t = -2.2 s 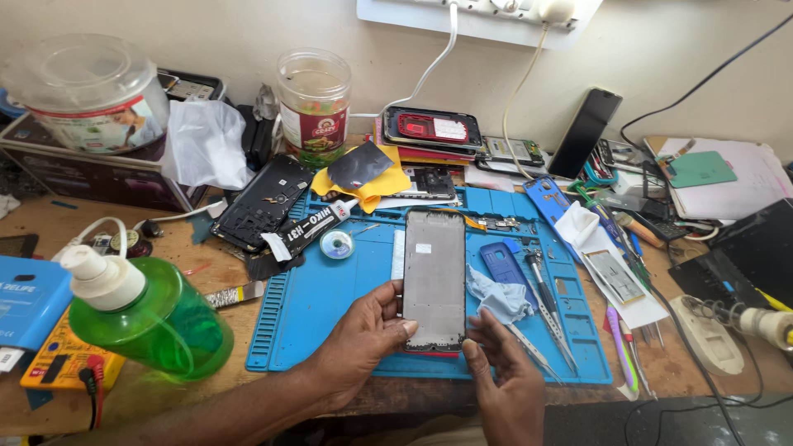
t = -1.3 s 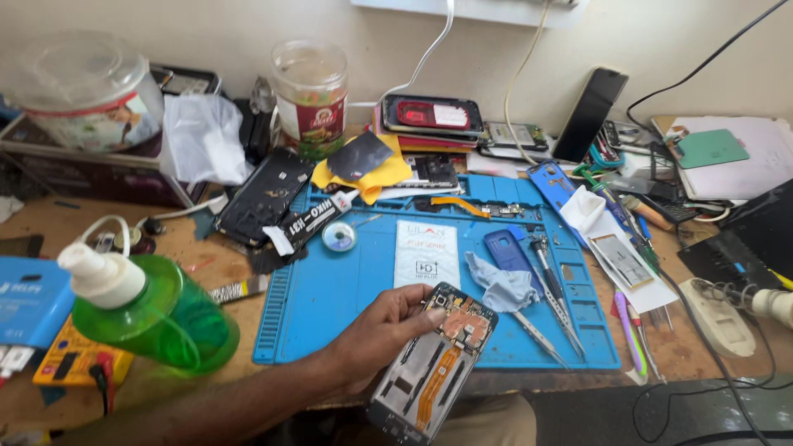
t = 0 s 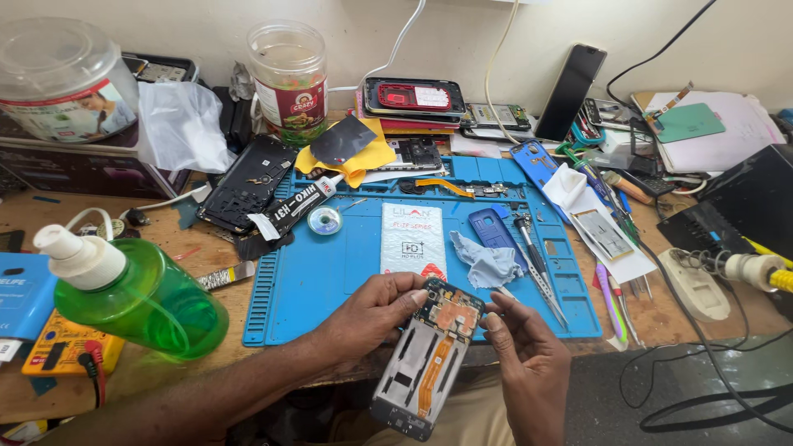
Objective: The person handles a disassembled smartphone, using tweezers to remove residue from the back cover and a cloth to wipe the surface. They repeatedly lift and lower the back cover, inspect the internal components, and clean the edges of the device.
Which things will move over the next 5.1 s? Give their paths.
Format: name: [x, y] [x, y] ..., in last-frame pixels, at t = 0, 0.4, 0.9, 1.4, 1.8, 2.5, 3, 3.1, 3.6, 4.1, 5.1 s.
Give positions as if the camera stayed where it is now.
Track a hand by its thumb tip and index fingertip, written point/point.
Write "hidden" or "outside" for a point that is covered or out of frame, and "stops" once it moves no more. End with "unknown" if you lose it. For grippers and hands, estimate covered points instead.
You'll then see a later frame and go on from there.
disassembled smartphone frame: [428, 358] [422, 335] [421, 333] [418, 333] [421, 336] [420, 338] [418, 343] [419, 344] [411, 350] [404, 366] [399, 371]
left hand: [425, 295]/[443, 299] [408, 272]/[424, 279] [408, 274]/[424, 284] [406, 277]/[422, 282] [406, 282]/[424, 286] [400, 283]/[423, 286] [408, 289]/[426, 295] [408, 292]/[426, 297] [411, 294]/[424, 302] [418, 301]/[425, 303] [415, 300]/[421, 303]
right hand: [489, 319]/[493, 294] [509, 307]/[509, 287] [469, 300]/[466, 271] [460, 302]/[464, 275] [452, 296]/[466, 284] [449, 298]/[464, 288] [444, 306]/[471, 281] [453, 301]/[467, 280] [455, 304]/[454, 292] [436, 322]/[437, 311] [435, 325]/[434, 310]

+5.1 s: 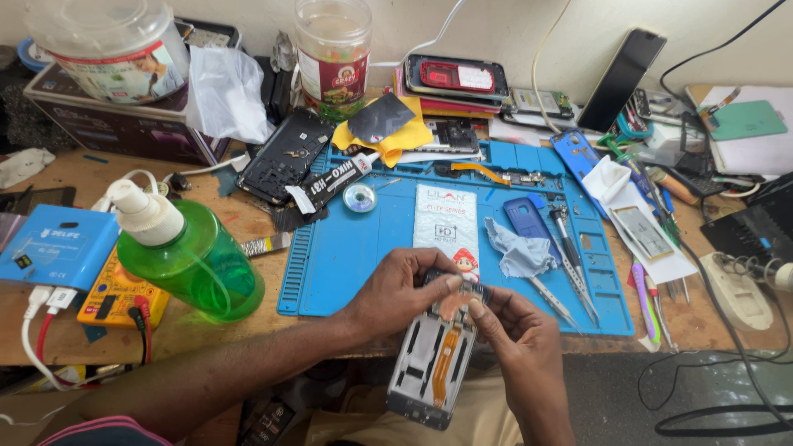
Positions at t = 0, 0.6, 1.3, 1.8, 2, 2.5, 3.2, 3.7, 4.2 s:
disassembled smartphone frame: [436, 351] [449, 343] [449, 351] [451, 354] [469, 352] [500, 286] [452, 263] [452, 256] [450, 248]
metal tweezers: [551, 299] [551, 299] [551, 299] [551, 299] hidden hidden hidden [556, 291] [534, 302]
left hand: [458, 281]/[462, 286] [454, 287]/[460, 272] [460, 295]/[469, 280] [450, 273]/[464, 285] [435, 256]/[453, 250] [426, 316]/[430, 274] [394, 252]/[420, 216] [447, 285]/[457, 245] [452, 282]/[459, 237]
right hand: [474, 308]/[473, 294] [503, 297]/[487, 297] [491, 300]/[482, 297] [491, 304]/[484, 299] [514, 294]/[505, 285] [475, 204]/[487, 195] [460, 209]/[462, 201] [583, 318]/[574, 280] [513, 291]/[519, 278]

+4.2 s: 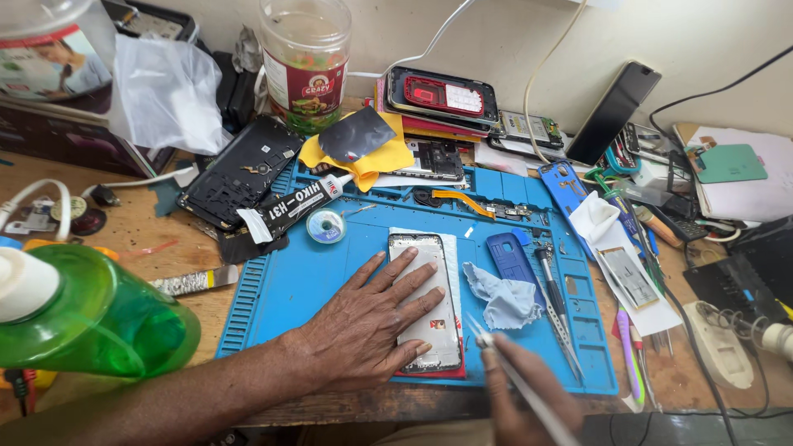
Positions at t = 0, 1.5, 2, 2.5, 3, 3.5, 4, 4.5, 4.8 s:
disassembled smartphone frame: [425, 304] [411, 298] [411, 300] stops
metal tweezers: [520, 382] [463, 352] [465, 356] [467, 335] [473, 347] [464, 337] [455, 317] [451, 301] [450, 297]
left hand: [425, 348]/[436, 290] [408, 345]/[426, 291] [409, 348]/[424, 292] stops
right hand: [494, 357]/[502, 342] [445, 325]/[452, 301] [446, 321]/[454, 296] [446, 311]/[453, 288] [445, 304]/[454, 283] [442, 300]/[450, 276] [436, 293]/[444, 272] [433, 289]/[441, 268] [433, 286]/[441, 264]

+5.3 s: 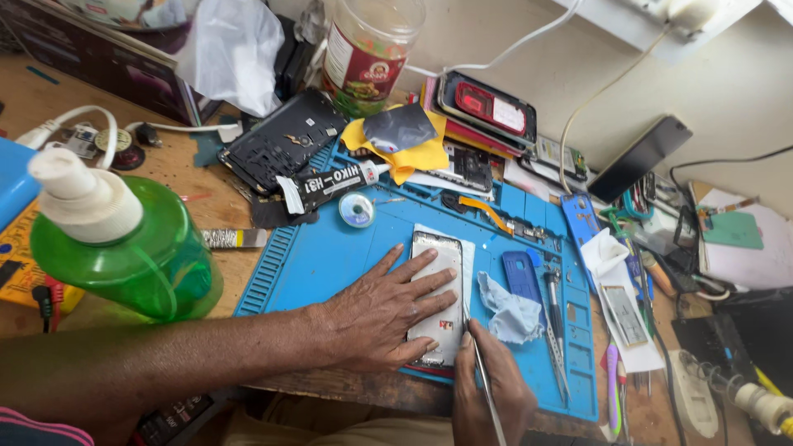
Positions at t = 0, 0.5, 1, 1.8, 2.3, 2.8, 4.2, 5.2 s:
metal tweezers: [486, 384] [485, 410] [485, 415] [484, 437] outside outside outside [488, 433]
left hand: [427, 347]/[451, 296] [432, 345]/[455, 296] [433, 346]/[456, 297] [432, 348]/[458, 297] [439, 359]/[464, 307] [439, 359]/[461, 307] [436, 359]/[458, 309] [432, 358]/[457, 309]
right hand: [466, 328]/[478, 307] [472, 378]/[482, 358] [470, 376]/[483, 355] [471, 388]/[483, 369] [487, 410]/[500, 394] [483, 405]/[494, 388] [472, 396]/[486, 381] [473, 380]/[485, 367]

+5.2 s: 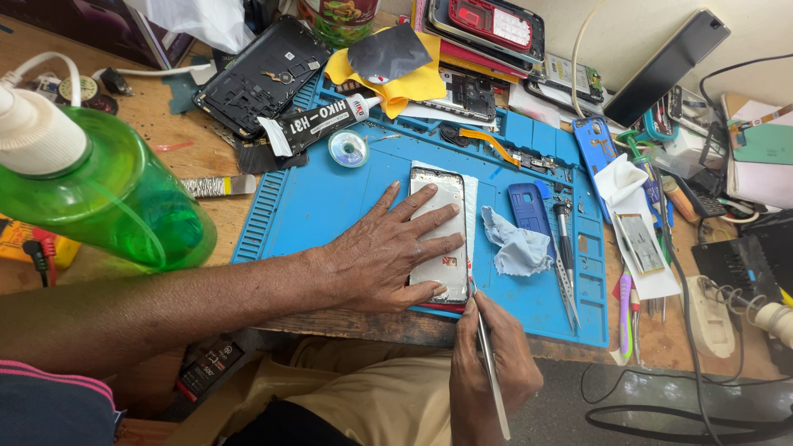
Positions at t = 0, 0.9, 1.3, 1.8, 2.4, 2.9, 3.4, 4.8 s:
disassembled smartphone frame: [437, 237] [437, 236] [439, 236] [438, 236] [438, 236] [439, 236] [438, 236] [455, 248]
metal tweezers: [488, 357] [496, 358] [496, 357] [496, 358] [491, 354] [494, 359] [493, 357] outside
left hand: [431, 291]/[456, 241] [430, 291]/[458, 238] [433, 290]/[458, 240] [431, 291]/[457, 239] [429, 290]/[457, 241] [432, 292]/[458, 240] [433, 290]/[457, 241] outside
right hand: [472, 308]/[484, 294] [476, 305]/[489, 290] [475, 306]/[487, 291] [477, 308]/[487, 291] [473, 304]/[484, 287] [475, 305]/[485, 290] [473, 305]/[484, 288] outside

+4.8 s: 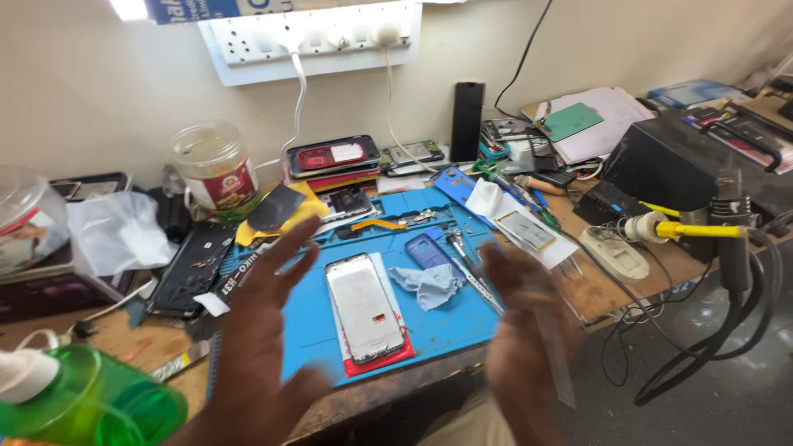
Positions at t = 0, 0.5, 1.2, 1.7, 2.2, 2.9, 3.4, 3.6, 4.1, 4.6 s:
disassembled smartphone frame: [364, 308] [364, 308] [364, 308] [359, 303] [351, 300] [336, 290] stops
metal tweezers: [554, 347] [542, 353] [527, 361] [420, 360] [408, 341] [414, 312] [389, 333] [375, 325] [381, 329] [379, 330]
left hand: [354, 350]/[309, 211] [312, 254]/[295, 46] [359, 327]/[343, 258] [366, 355]/[367, 307] [354, 353]/[356, 299] [345, 335]/[345, 291] stops

